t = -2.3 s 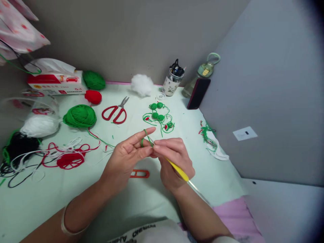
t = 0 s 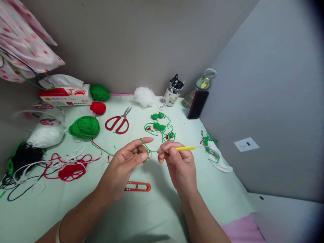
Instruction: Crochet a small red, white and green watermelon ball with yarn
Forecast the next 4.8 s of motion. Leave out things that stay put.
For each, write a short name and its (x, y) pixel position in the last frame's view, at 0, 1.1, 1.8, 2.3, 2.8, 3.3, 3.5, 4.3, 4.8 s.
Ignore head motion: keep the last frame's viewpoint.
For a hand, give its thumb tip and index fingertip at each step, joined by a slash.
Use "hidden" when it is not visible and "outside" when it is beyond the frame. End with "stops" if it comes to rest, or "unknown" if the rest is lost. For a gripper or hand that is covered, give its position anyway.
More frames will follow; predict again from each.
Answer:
yellow-handled crochet hook: (182, 149) (187, 151) (186, 147) (183, 149) (183, 153) (180, 181) (176, 179) (189, 148) (185, 148)
small green crochet piece with working yarn: (149, 153) (152, 153) (152, 153) (151, 154) (155, 157) (156, 156) (153, 157) (151, 154) (156, 157)
left hand: (150, 152)/(152, 139) (152, 151)/(152, 139) (151, 153)/(156, 142) (155, 157)/(157, 139) (154, 158)/(157, 143) (154, 156)/(154, 139) (155, 154)/(156, 143) (151, 154)/(157, 149) (154, 155)/(157, 145)
right hand: (170, 147)/(162, 150) (171, 151)/(162, 153) (174, 146)/(166, 149) (172, 146)/(165, 148) (169, 151)/(163, 153) (160, 164)/(152, 161) (160, 163)/(151, 159) (179, 146)/(171, 149) (175, 148)/(165, 152)

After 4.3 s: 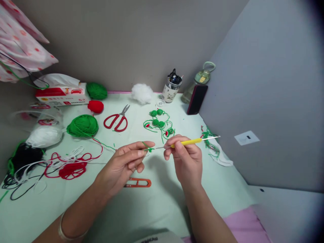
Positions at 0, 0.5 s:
right hand: (177, 141)/(169, 145) (173, 143)/(163, 147)

